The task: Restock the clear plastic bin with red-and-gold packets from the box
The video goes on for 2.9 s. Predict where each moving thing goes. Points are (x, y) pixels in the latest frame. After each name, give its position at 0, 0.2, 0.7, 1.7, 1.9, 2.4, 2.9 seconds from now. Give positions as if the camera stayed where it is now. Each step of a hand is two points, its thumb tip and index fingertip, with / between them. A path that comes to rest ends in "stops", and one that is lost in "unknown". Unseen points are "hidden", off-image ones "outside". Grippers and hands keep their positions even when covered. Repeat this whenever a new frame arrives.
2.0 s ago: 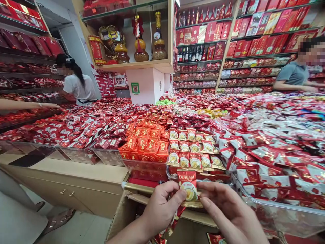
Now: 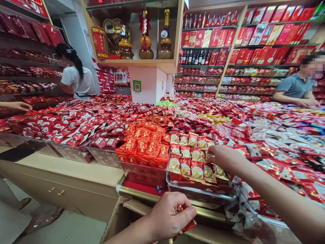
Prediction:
red-and-gold durian candy packet: (202, 143) (202, 143) (203, 143) (204, 143) (210, 145) (202, 142) (204, 142)
right hand: (211, 158)/(212, 156) (209, 150)/(206, 149) (207, 147)/(208, 146) (217, 147)/(220, 152) (216, 155)/(215, 159) (209, 147)/(203, 147) (203, 145)/(205, 144)

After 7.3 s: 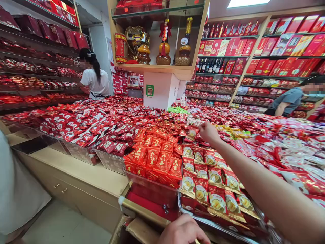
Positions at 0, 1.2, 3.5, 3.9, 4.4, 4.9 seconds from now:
red-and-gold durian candy packet: (192, 133) (202, 149) hidden hidden hidden hidden
left hand: outside outside outside outside/(227, 237) outside outside
right hand: (199, 127)/(199, 128) (212, 151)/(207, 151) outside outside outside outside/(242, 243)

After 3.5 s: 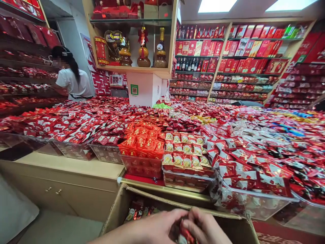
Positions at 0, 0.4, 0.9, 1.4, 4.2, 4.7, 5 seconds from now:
red-and-gold durian candy packet: (185, 234) (188, 185) (188, 187) (188, 183) hidden hidden hidden
red-and-gold durian candy packet: hidden hidden hidden hidden hidden (184, 183) (190, 181)
red-and-gold durian candy packet: hidden hidden hidden hidden hidden (185, 201) (172, 189)
left hand: outside/(196, 213) (194, 190)/(187, 174) (186, 187)/(187, 182) (189, 202)/(189, 183) (181, 192)/(185, 191) (186, 194)/(183, 174) (174, 182)/(173, 183)
right hand: (184, 221)/(191, 231) (196, 179)/(196, 186) (194, 189)/(196, 195) (194, 185)/(196, 177) unknown

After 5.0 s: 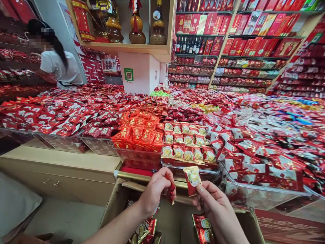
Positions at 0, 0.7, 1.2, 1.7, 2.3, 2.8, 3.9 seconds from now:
red-and-gold durian candy packet: (193, 180) (188, 203) (190, 158) (167, 127) stops
red-and-gold durian candy packet: (171, 188) (170, 193) (164, 185) (167, 186) (166, 181) (177, 175) (179, 175)
left hand: (174, 180)/(173, 180) (188, 195)/(187, 193) (175, 173)/(175, 176) (178, 180)/(177, 182) (164, 171)/(170, 166) (177, 176)/(175, 167) (176, 175)/(173, 166)
right hand: (198, 187)/(197, 193) (194, 198)/(188, 195) (196, 158)/(195, 156) (172, 131)/(173, 134) (178, 132)/(177, 134) (180, 172)/(186, 178) (190, 168)/(190, 168)

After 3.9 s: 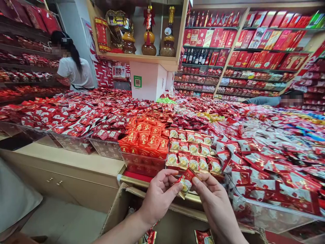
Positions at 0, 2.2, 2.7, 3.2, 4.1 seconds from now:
red-and-gold durian candy packet: hidden hidden (187, 226) (194, 215) (201, 186)
left hand: (182, 183)/(179, 174) outside/(195, 235) (194, 224)/(188, 193) (198, 218)/(189, 194) (203, 192)/(197, 178)

